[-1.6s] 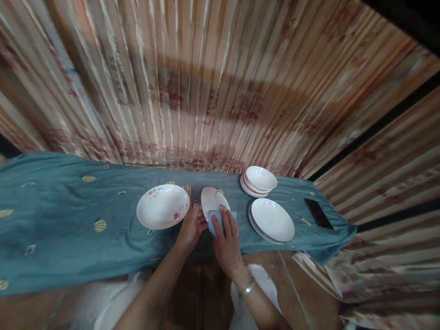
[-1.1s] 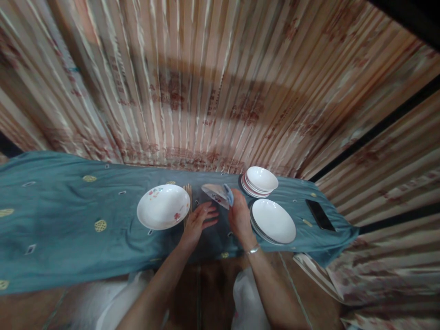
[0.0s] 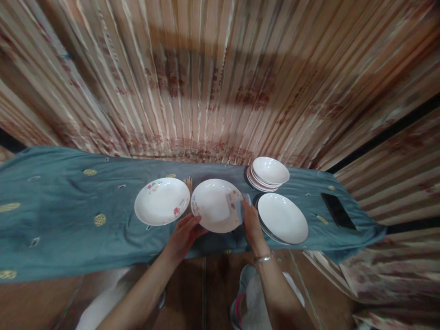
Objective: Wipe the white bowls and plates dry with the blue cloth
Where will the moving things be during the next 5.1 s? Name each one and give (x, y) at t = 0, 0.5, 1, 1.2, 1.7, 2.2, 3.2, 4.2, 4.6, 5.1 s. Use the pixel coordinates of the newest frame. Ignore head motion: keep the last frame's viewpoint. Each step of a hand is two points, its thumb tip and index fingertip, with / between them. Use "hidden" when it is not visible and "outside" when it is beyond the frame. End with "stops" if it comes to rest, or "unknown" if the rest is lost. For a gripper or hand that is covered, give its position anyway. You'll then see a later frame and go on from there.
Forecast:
white plate with red and yellow flowers: (217, 205) (218, 215) stops
blue cloth: (238, 207) (223, 207) (224, 203) (217, 198) (199, 204) (213, 227) (223, 204) (229, 229) (234, 211) (220, 193)
left hand: (202, 216)/(205, 210) (207, 222)/(207, 218) (204, 218)/(197, 205) stops
right hand: (244, 199)/(237, 195) (223, 213)/(227, 195) (226, 208)/(220, 202) (220, 203)/(216, 195) (202, 210)/(194, 203) (213, 231)/(210, 237) (225, 205)/(220, 202) (231, 233)/(226, 235) (236, 214)/(229, 215) (222, 200)/(219, 188)

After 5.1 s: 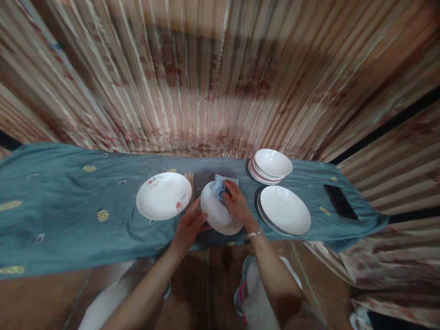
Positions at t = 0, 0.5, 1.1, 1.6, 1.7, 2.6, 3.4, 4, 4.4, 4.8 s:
blue cloth: (221, 187) (207, 189) (213, 218) (233, 223) (234, 219) (216, 193) (230, 208) (218, 195) (208, 202) (220, 224)
left hand: (209, 213)/(201, 197) (208, 212)/(200, 198) (202, 207)/(201, 198) (208, 211)/(202, 197) stops
right hand: (224, 194)/(221, 182) (207, 202)/(201, 190) (214, 218)/(209, 223) (229, 218)/(234, 227) (231, 213)/(236, 223) (215, 203)/(209, 198) (233, 215)/(228, 216) (218, 197)/(213, 192) (211, 214)/(204, 211) (226, 230)/(219, 234)

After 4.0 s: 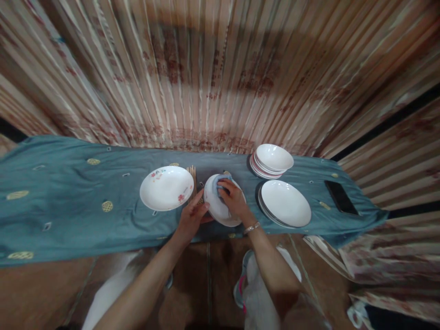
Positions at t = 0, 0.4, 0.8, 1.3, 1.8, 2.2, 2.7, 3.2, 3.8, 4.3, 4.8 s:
white plate with red and yellow flowers: (225, 200) (225, 200) (226, 200) (224, 199) (224, 187) (258, 195) (293, 201) (289, 201) stops
blue cloth: (220, 188) (210, 194) (222, 216) (240, 195) (255, 213) (281, 222) (318, 230) (310, 230) (309, 229) (256, 227) (197, 212)
left hand: (212, 203)/(204, 189) (209, 202)/(204, 189) (211, 203)/(205, 188) (209, 201)/(204, 188) (206, 194)/(198, 184) (240, 199)/(231, 189) (271, 203)/(269, 193) (270, 203)/(266, 191) (267, 203)/(262, 191) (239, 200)/(229, 184) (149, 188)/(137, 179)
right hand: (220, 190)/(214, 185) (212, 206)/(206, 203) (227, 222)/(220, 225) (243, 204)/(236, 204) (259, 200)/(255, 199) (280, 200)/(276, 203) (314, 209)/(310, 211) (308, 211)/(306, 216) (308, 210)/(309, 214) (253, 205)/(246, 205) (194, 195)/(193, 190)

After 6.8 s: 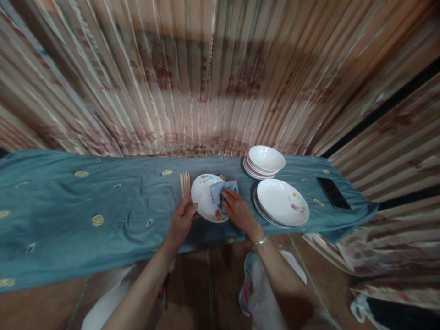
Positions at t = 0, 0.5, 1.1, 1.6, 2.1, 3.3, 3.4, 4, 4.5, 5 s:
blue cloth: (223, 193) (225, 199) (204, 200) (209, 182) (224, 186) (211, 192) (217, 192) (227, 208) (211, 221) (206, 189)
left hand: (200, 203)/(193, 190) (199, 204)/(195, 191) (202, 203)/(198, 191) (205, 206)/(200, 190) (206, 206)/(199, 190) (206, 208)/(200, 190) (206, 207)/(200, 190) (206, 206)/(199, 189) (208, 206)/(201, 190) (209, 207)/(206, 191)
right hand: (224, 202)/(219, 194) (225, 207)/(218, 204) (206, 213)/(193, 201) (205, 197)/(204, 177) (214, 199)/(216, 186) (214, 196)/(207, 184) (219, 195)/(213, 183) (228, 213)/(223, 211) (212, 222)/(205, 217) (212, 196)/(204, 183)

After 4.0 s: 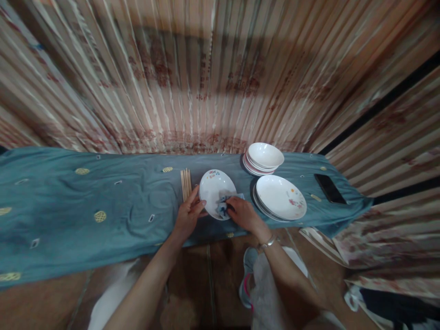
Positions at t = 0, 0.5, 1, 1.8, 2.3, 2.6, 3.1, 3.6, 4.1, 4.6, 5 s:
blue cloth: (227, 204) (212, 216) (207, 185) (226, 185) (230, 204) (231, 212) (207, 214) (204, 192) (205, 188) (218, 182) (229, 199)
right hand: (229, 209)/(223, 207) (213, 216)/(206, 212) (213, 192)/(205, 179) (232, 186)/(230, 180) (241, 205)/(238, 204) (236, 219)/(232, 220) (210, 218)/(207, 218) (204, 197)/(200, 193) (208, 197)/(200, 182) (213, 192)/(212, 179) (229, 207)/(221, 200)

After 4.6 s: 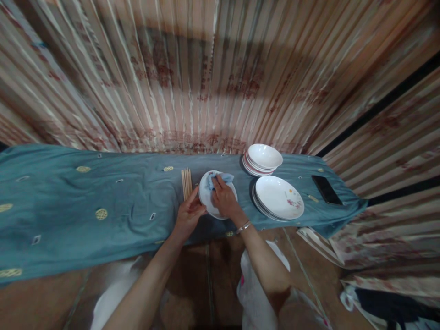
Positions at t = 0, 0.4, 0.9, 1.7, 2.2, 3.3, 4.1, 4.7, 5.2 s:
blue cloth: (219, 182) (229, 199) (211, 201) (226, 194) (222, 209) (215, 181) (229, 195) (219, 207) (216, 190)
right hand: (214, 192)/(212, 179) (230, 206)/(222, 199) (217, 204)/(209, 197) (229, 198)/(224, 197) (227, 211)/(223, 209) (212, 194)/(210, 178) (231, 202)/(225, 198) (223, 211)/(219, 211) (216, 199)/(211, 187)

